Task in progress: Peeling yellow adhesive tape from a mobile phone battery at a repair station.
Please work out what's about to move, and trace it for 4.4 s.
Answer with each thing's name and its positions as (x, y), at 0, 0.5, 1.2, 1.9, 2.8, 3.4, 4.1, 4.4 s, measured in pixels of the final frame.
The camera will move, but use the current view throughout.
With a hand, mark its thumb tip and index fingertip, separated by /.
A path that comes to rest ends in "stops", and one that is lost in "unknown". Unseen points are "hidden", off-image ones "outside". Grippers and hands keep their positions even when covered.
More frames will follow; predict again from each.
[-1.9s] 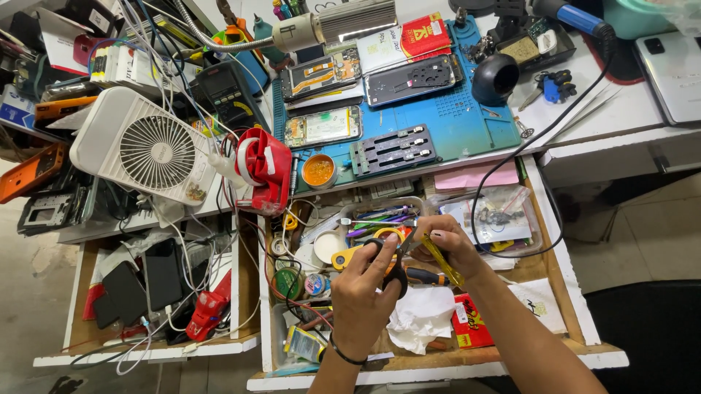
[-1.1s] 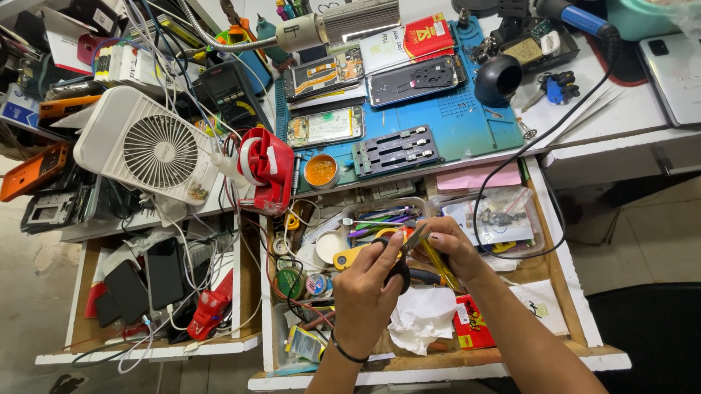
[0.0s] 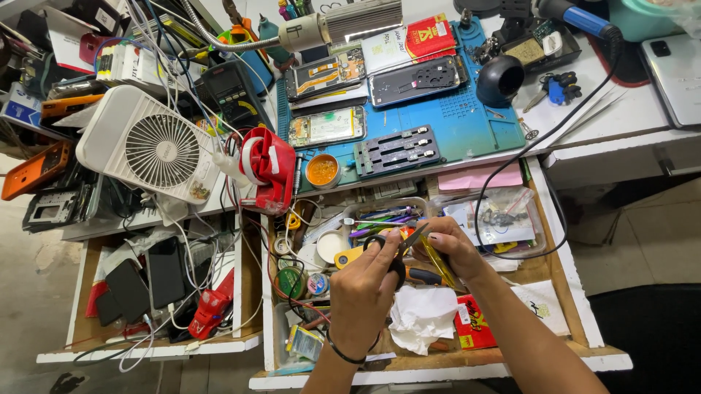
black-handled scissors: (398, 253) (369, 277) (371, 288) (373, 302) stops
phone battery with yellow tape: (440, 262) (473, 237) (469, 236) (446, 225) (411, 231) (405, 232) (409, 234) (417, 237)
left hand: (387, 269)/(396, 234) (369, 288)/(358, 284) (402, 261)/(405, 241) (459, 258)/(424, 219) (391, 221)/(396, 218) (395, 221)/(407, 223) (389, 228)/(385, 208) (403, 227)/(396, 214)
right hand: (428, 239)/(420, 253) (460, 205)/(456, 227) (455, 208)/(448, 229) (430, 207)/(406, 213) (408, 233)/(398, 240) (412, 235)/(406, 249) (415, 234)/(400, 239) (418, 238)/(401, 232)

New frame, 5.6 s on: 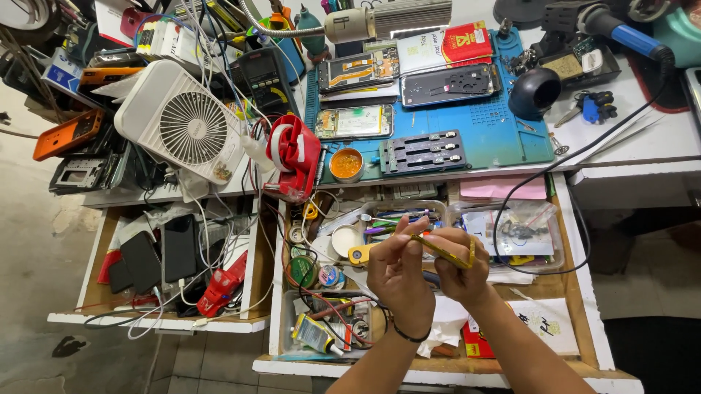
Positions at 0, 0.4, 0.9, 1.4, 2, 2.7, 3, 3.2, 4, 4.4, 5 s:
phone battery with yellow tape: (444, 252) (443, 252) (438, 253) (436, 249) (438, 245) (399, 221) (411, 228) (418, 229) (421, 235) (419, 236) (426, 234)
left hand: (411, 244)/(407, 243) (410, 246)/(407, 239) (404, 246)/(405, 244) (405, 244)/(400, 230) (406, 240)/(405, 220) (398, 227)/(404, 204) (405, 229)/(407, 211) (414, 236)/(394, 206) (386, 226)/(384, 207) (403, 226)/(395, 213) (421, 247)/(396, 226)
right hand: (441, 258)/(432, 239) (439, 258)/(431, 240) (435, 260)/(424, 244) (435, 259)/(417, 243) (440, 254)/(421, 238) (404, 250)/(401, 206) (422, 225)/(410, 214) (424, 222)/(417, 222) (431, 227)/(424, 223) (425, 228)/(419, 223) (436, 225)/(429, 222)

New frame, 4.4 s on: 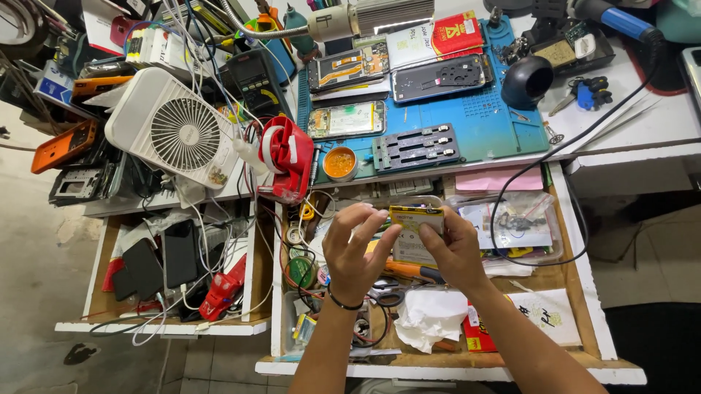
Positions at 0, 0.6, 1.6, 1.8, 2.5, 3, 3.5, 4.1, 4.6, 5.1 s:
phone battery with yellow tape: (415, 235) (423, 232) (418, 233) (420, 233) (423, 231) (421, 232) (418, 232) (420, 238) (410, 237) (402, 225)
left hand: (398, 225)/(388, 214) (417, 246)/(390, 226) (397, 222)/(398, 217) (384, 214)/(381, 208) (394, 216)/(394, 220) (416, 222)/(410, 222) (418, 222)/(411, 221) (359, 225)/(357, 211) (389, 235)/(388, 206) (391, 228)/(380, 201)

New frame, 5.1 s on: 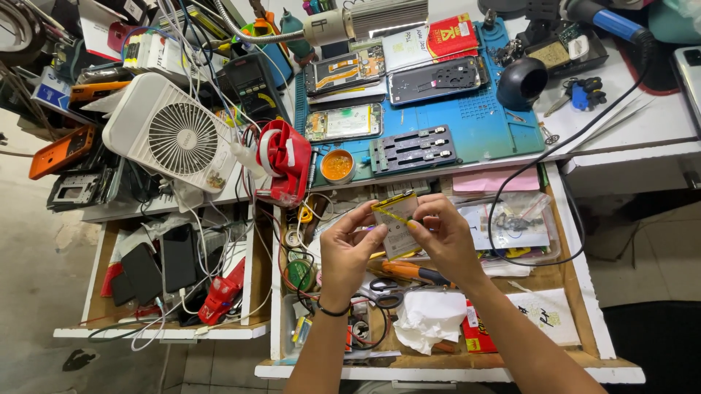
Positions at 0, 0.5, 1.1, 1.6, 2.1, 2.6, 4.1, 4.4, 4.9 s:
phone battery with yellow tape: (399, 225) (402, 224) (418, 228) (413, 235) (414, 243) (414, 244) (412, 242) (408, 243) (418, 247)
left hand: (388, 229)/(377, 202) (387, 228)/(377, 200) (408, 233)/(397, 205) (385, 211)/(390, 212) (396, 225)/(399, 224) (396, 227)/(402, 220) (405, 233)/(402, 220) (400, 234)/(398, 221) (407, 233)/(409, 221)
right hand: (410, 223)/(416, 218) (428, 222)/(405, 224) (440, 211)/(432, 227) (432, 214)/(427, 232) (425, 218)/(419, 233) (424, 217)/(414, 226) (425, 216)/(417, 224) (418, 216)/(413, 226) (429, 212)/(424, 223)

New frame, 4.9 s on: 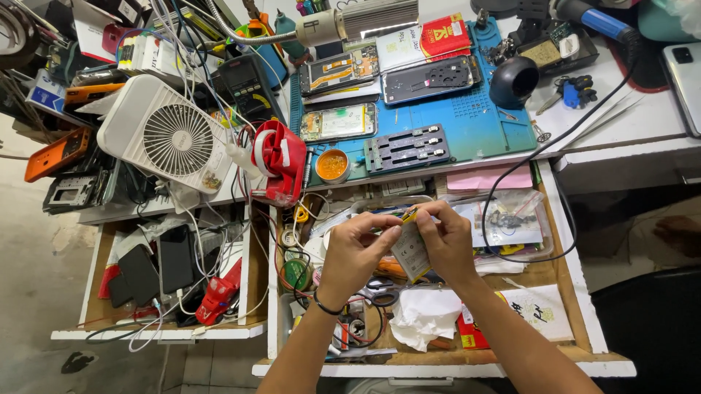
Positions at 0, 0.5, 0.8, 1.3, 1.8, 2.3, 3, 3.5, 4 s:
phone battery with yellow tape: (411, 245) (413, 246) (405, 249) (404, 258) (405, 255) (403, 254) (406, 252) stops
left hand: (400, 231)/(401, 220) (397, 237)/(396, 215) (391, 221)/(405, 201) (405, 220)/(415, 214) (396, 228)/(404, 224) (398, 221)/(400, 214) (388, 238)/(392, 226) (384, 242)/(389, 230) (392, 241)/(391, 230)
right hand: (422, 210)/(417, 222) (423, 210)/(416, 219) (415, 216)/(409, 224) (411, 226)/(404, 231) (414, 221)/(407, 228) (412, 221)/(406, 230) (415, 217)/(408, 225) stops

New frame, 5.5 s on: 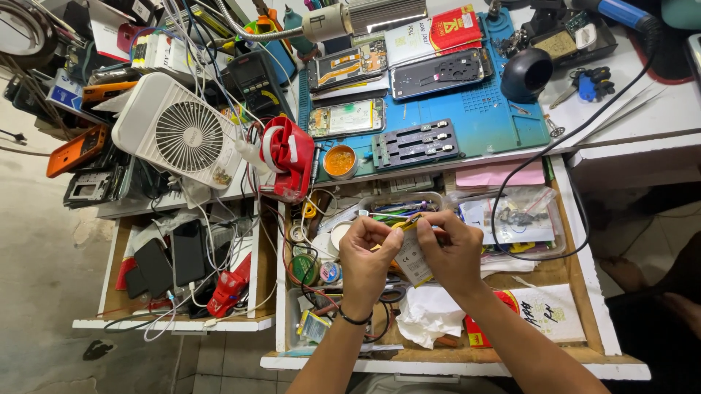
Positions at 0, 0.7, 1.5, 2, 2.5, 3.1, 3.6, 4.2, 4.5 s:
left hand: (400, 230)/(392, 230) (407, 229)/(406, 222) (406, 226)/(406, 223) (407, 229)/(406, 227) (411, 226)/(409, 217) stops

